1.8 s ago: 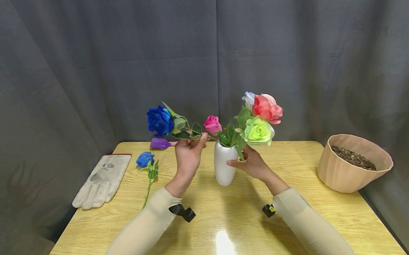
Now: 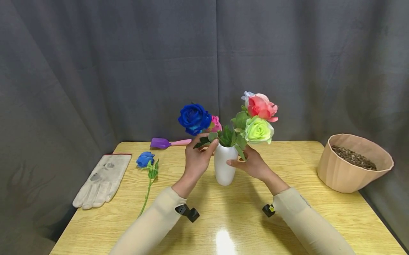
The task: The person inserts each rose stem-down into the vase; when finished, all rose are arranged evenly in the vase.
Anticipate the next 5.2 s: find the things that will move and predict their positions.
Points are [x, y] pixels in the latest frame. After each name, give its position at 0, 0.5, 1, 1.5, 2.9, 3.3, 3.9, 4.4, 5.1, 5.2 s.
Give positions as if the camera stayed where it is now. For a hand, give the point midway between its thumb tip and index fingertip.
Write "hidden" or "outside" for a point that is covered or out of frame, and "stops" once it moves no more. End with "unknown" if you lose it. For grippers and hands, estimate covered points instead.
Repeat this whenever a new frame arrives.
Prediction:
dark blue rose: [195, 119] [207, 117] [215, 119] stops
left hand: [216, 138] [224, 144] [217, 150] [205, 152] [168, 154] [162, 159] [157, 170] [155, 179] [153, 183] [152, 183]

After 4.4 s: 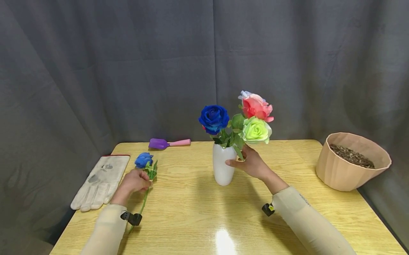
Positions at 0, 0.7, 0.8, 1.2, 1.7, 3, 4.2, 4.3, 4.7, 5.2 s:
light blue rose: [144, 161] [144, 161] [144, 161] [149, 159] [146, 150] [127, 122] [124, 131] [127, 131] [136, 133] [145, 133]
left hand: [154, 180] [152, 184] [151, 184] [152, 182] [154, 175] [157, 141] [170, 124] [172, 124] [183, 126] [195, 127]

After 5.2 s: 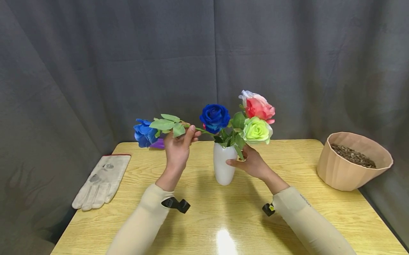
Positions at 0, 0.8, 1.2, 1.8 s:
light blue rose: [146, 133] [149, 130] [165, 133] hidden
left hand: [195, 127] [199, 128] [207, 133] unknown

